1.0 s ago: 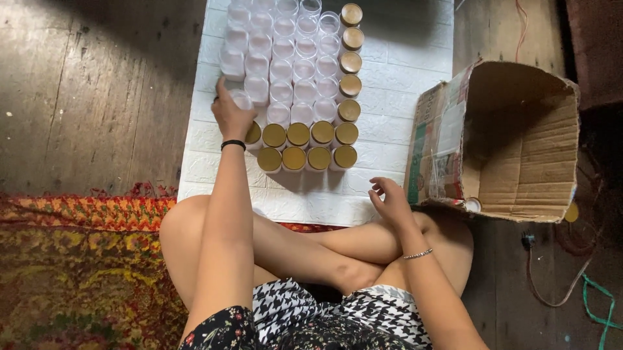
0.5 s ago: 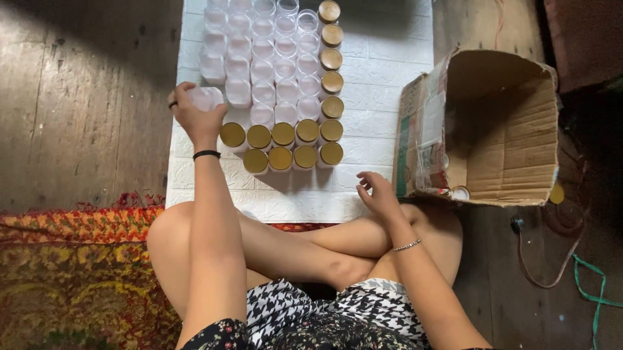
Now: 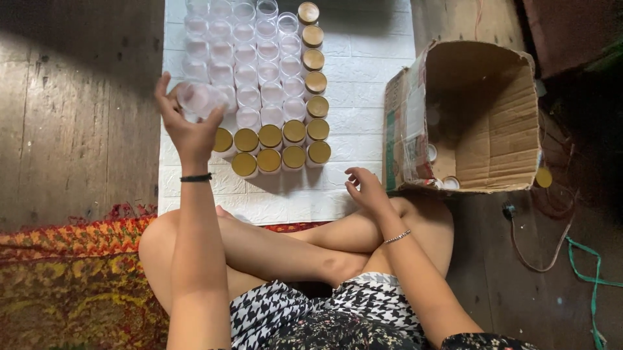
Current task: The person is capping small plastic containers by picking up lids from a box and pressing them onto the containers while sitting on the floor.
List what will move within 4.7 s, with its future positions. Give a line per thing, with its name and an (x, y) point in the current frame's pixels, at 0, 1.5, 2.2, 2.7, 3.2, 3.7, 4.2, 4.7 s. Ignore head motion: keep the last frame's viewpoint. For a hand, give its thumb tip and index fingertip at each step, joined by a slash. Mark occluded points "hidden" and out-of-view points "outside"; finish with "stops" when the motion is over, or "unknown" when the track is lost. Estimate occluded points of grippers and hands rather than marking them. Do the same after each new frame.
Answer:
clear plastic jar: (200, 100) (284, 167) (271, 165) stops
left hand: (222, 109)/(169, 75) (301, 175)/(277, 152) (285, 172)/(262, 151) (285, 170)/(259, 151) (286, 171)/(261, 150) stops
right hand: (347, 184)/(347, 172) (439, 128)/(441, 114) (409, 132)/(409, 144) (421, 137)/(422, 124) (428, 121)/(430, 121) (414, 133)/(427, 130) (424, 130)/(428, 117) (423, 114)/(410, 122)

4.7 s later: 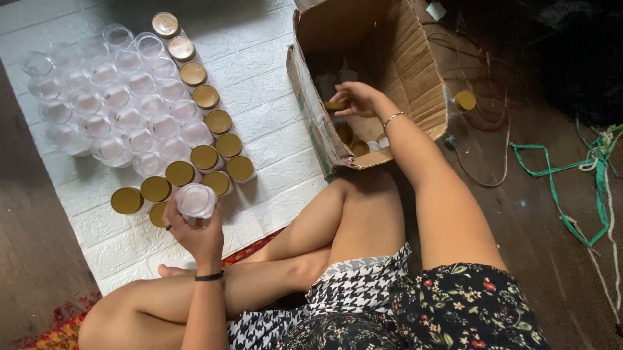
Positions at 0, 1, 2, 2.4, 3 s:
clear plastic jar: (196, 203) (195, 202) (183, 200) (211, 188) (210, 189)
translucent white plastic lid: hidden hidden (322, 67) (256, 141) (215, 182)
left hand: (219, 203)/(177, 194) (220, 202)/(177, 195) (209, 199)/(167, 192) (230, 192)/(190, 180) (233, 195)/(193, 179)
right hand: (336, 87)/(329, 98) (331, 127)/(335, 106) (311, 86)/(317, 50) (248, 165)/(246, 121) (212, 205)/(201, 169)

